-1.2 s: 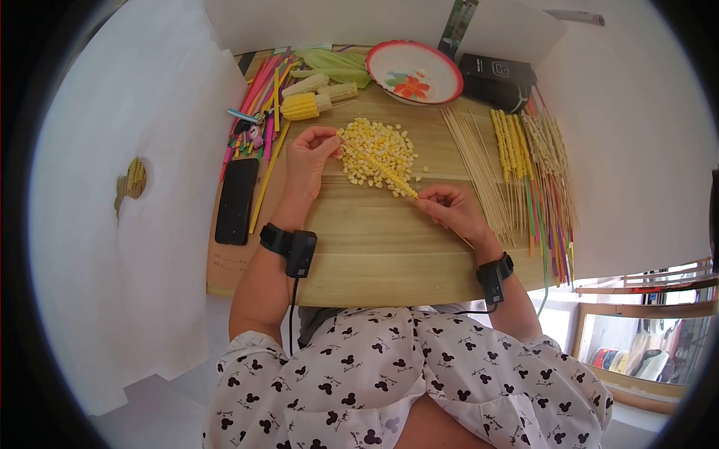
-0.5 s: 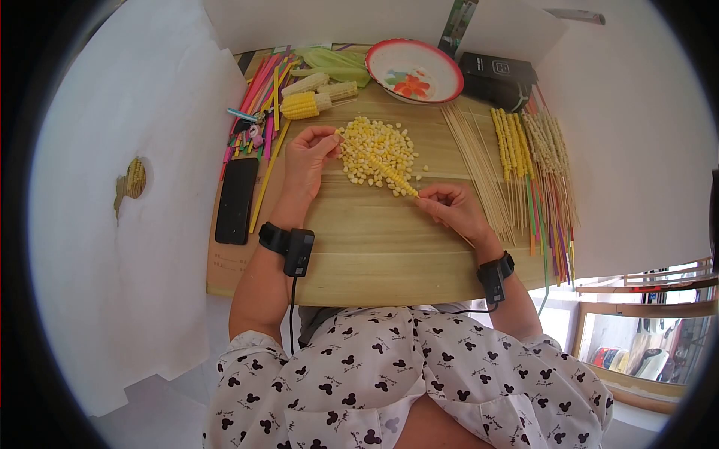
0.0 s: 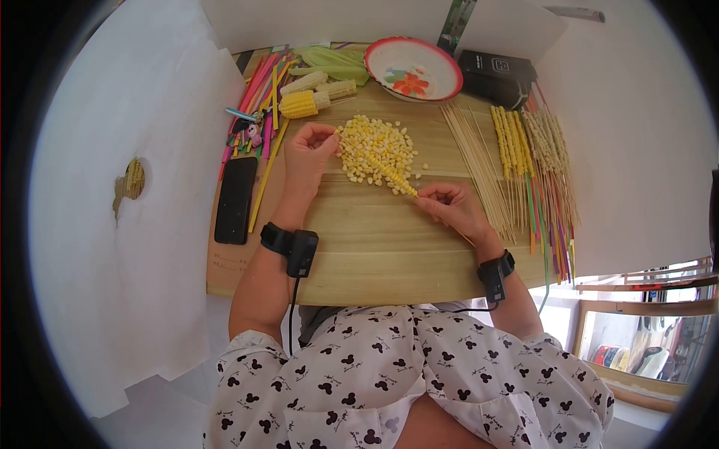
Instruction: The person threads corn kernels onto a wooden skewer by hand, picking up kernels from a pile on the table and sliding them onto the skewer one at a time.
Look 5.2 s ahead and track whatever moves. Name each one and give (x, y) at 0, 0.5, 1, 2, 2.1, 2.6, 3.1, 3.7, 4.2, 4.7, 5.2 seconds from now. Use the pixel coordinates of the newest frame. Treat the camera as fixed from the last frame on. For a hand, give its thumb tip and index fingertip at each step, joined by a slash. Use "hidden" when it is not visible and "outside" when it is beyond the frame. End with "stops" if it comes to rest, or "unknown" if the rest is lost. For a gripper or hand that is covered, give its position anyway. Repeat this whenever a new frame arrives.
wooden skewer with corn kernels: (401, 182) (402, 181) (405, 180) (410, 179) (411, 179) (435, 158) (427, 164) (419, 168) (411, 176) (406, 177) (401, 181)
left hand: (337, 137)/(335, 132) (339, 137)/(339, 133) (331, 133)/(336, 130) (364, 148)/(368, 146) (364, 149)/(368, 146) (402, 181)/(404, 170) (388, 178)/(389, 171) (343, 137)/(348, 132) (331, 135)/(335, 124) stops
right hand: (420, 202)/(418, 203) (420, 201)/(418, 202) (425, 199)/(423, 201) (428, 198)/(425, 201) (430, 199)/(426, 201) (446, 178)/(441, 181) (440, 183)/(436, 185) (433, 189)/(432, 193) (428, 194)/(427, 196) (425, 197)/(423, 198) (421, 198)/(419, 200)

